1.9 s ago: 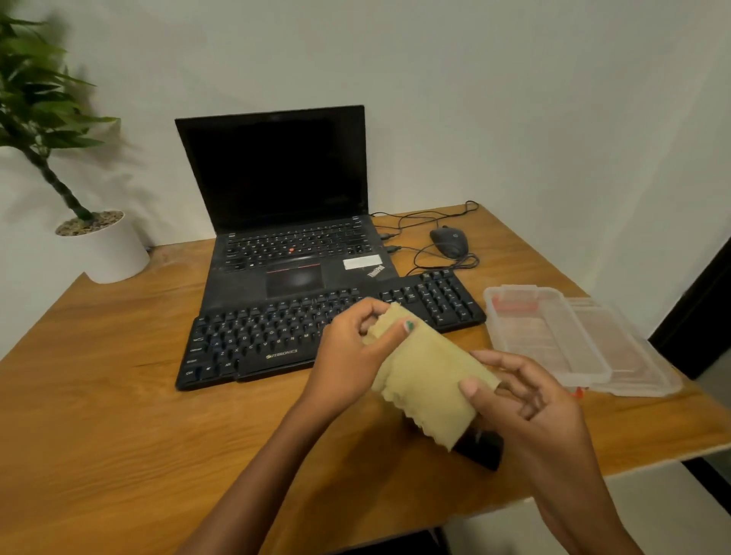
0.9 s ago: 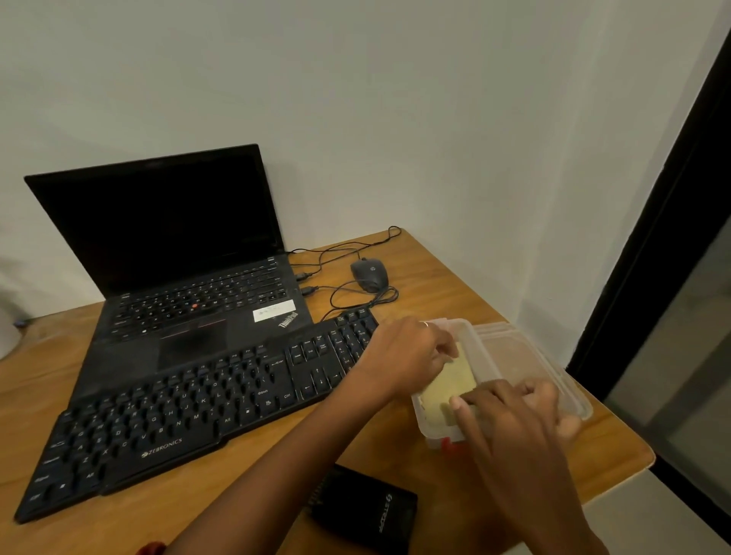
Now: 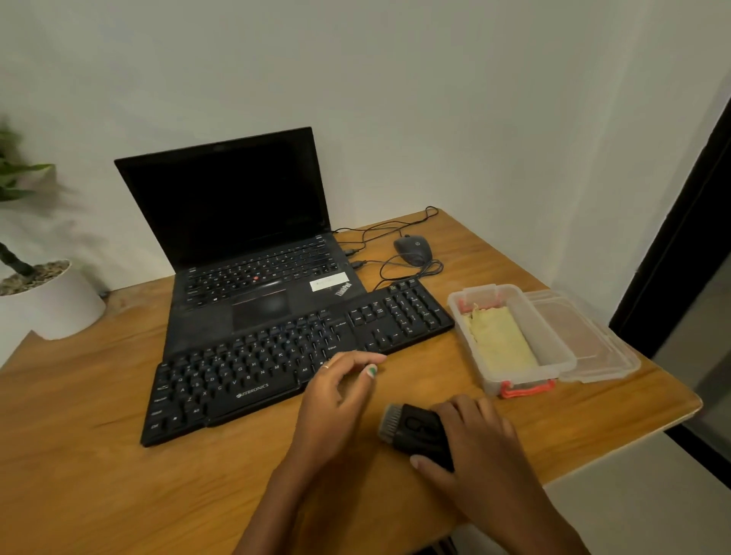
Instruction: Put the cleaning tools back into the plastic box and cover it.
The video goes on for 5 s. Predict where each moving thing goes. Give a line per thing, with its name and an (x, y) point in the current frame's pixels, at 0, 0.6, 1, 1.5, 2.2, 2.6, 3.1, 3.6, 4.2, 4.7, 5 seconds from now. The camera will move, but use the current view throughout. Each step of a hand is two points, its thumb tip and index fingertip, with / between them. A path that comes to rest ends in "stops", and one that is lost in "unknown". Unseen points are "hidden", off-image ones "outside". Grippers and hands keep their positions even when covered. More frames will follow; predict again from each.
black retractable cleaning brush: (425, 435) (383, 385) (351, 391) (352, 389) (363, 389) (363, 390) (384, 382) (482, 320) (495, 334) stops
left hand: (369, 368)/(384, 356) (347, 381)/(356, 359) (360, 389)/(371, 374) (367, 386)/(375, 376) (382, 396)/(390, 376) (392, 406)/(392, 375) (362, 388)/(383, 373) (366, 393)/(394, 384) (377, 400)/(398, 395) (476, 384)/(444, 332) (511, 367)/(458, 313)
right hand: (401, 442)/(416, 392) (352, 389)/(392, 355) (331, 407)/(360, 369) (336, 413)/(363, 368) (350, 408)/(372, 368) (347, 410)/(377, 365) (367, 395)/(409, 346) (472, 320)/(504, 292) (538, 311)/(552, 290) (576, 359)/(634, 353) (571, 356)/(628, 338)

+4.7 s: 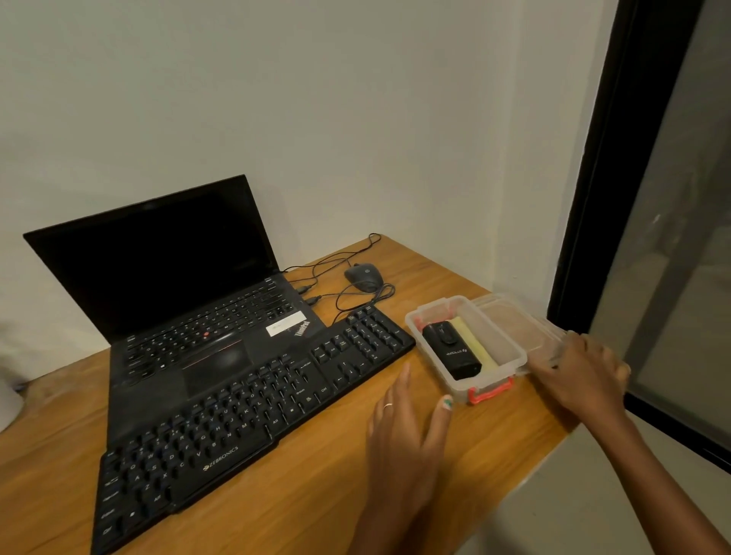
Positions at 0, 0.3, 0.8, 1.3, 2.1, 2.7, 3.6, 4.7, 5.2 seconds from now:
black retractable cleaning brush: (451, 349) (451, 349) (451, 349) (451, 349) (451, 349) (451, 349) (451, 349) (480, 360) (504, 362)
clear plastic box with red latches: (464, 349) (464, 349) (464, 349) (464, 349) (464, 349) (464, 349) (464, 349) (485, 369) (497, 388)
clear plastic lid: (520, 328) (525, 319) (470, 310) (456, 324) (460, 335) (479, 338) (474, 337) (495, 356) (517, 374)
left hand: (447, 397)/(408, 353) (475, 373)/(418, 332) (476, 378)/(418, 331) (440, 374)/(420, 336) (458, 376)/(451, 339) (471, 318)/(450, 286) (472, 320)/(449, 289) (496, 342)/(460, 283) (498, 362)/(487, 319)
right hand: (527, 352)/(571, 337) (522, 351)/(564, 325) (481, 346)/(480, 319) (448, 374)/(440, 336) (463, 397)/(461, 346) (494, 404)/(525, 359) (497, 383)/(503, 350) (486, 418)/(496, 392) (559, 348)/(552, 334)

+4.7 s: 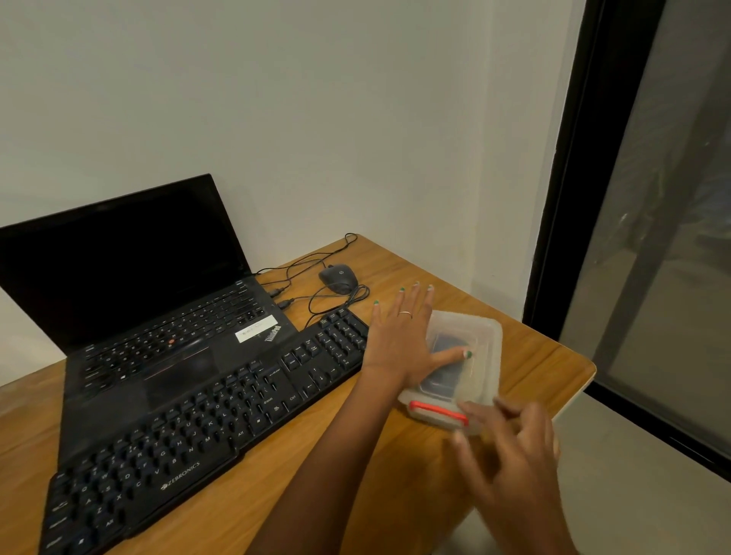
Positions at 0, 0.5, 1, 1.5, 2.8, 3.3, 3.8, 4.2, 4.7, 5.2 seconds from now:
black retractable cleaning brush: (443, 368) (469, 370) (470, 375) (468, 376) (446, 371) (423, 362) (394, 318) (377, 309) stops
clear plastic box with red latches: (453, 373) (465, 393) (465, 399) (465, 399) (455, 384) (438, 363) (407, 319) (389, 309) stops
clear plastic lid: (455, 366) (465, 386) (465, 393) (466, 392) (457, 377) (440, 355) (410, 312) (391, 301) stops
left hand: (466, 345)/(431, 284) (468, 365)/(458, 321) (490, 379)/(464, 330) (481, 381)/(463, 328) (431, 345)/(424, 318) (351, 380)/(325, 344) (352, 410)/(328, 384) (353, 409)/(327, 384) (352, 407)/(328, 383) (331, 417)/(323, 389)
right hand: (454, 424)/(464, 396) (526, 350)/(519, 336) (501, 351)/(491, 339) (494, 352)/(503, 337) (427, 422)/(439, 387) (452, 398)/(451, 382) (402, 352)/(408, 324) (390, 340)/(391, 320) (388, 341)/(392, 318) (336, 405)/(321, 382)

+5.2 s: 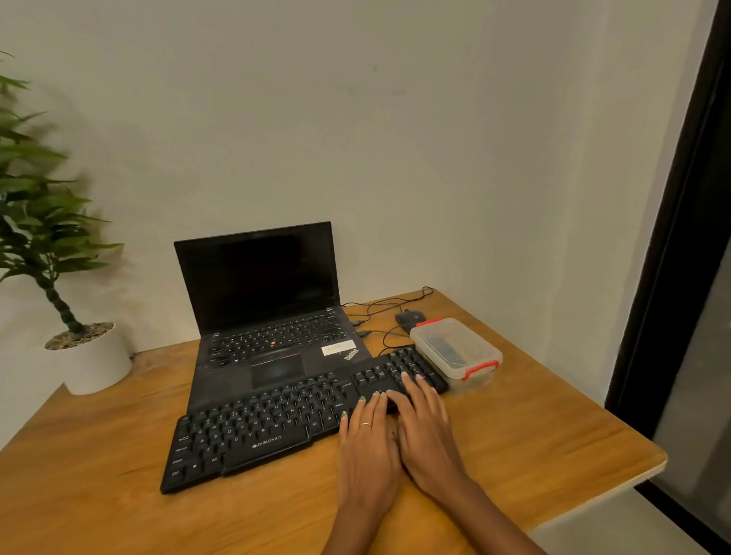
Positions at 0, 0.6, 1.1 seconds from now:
left hand: (392, 428)/(388, 407) (390, 429)/(382, 395) (390, 459)/(372, 403)

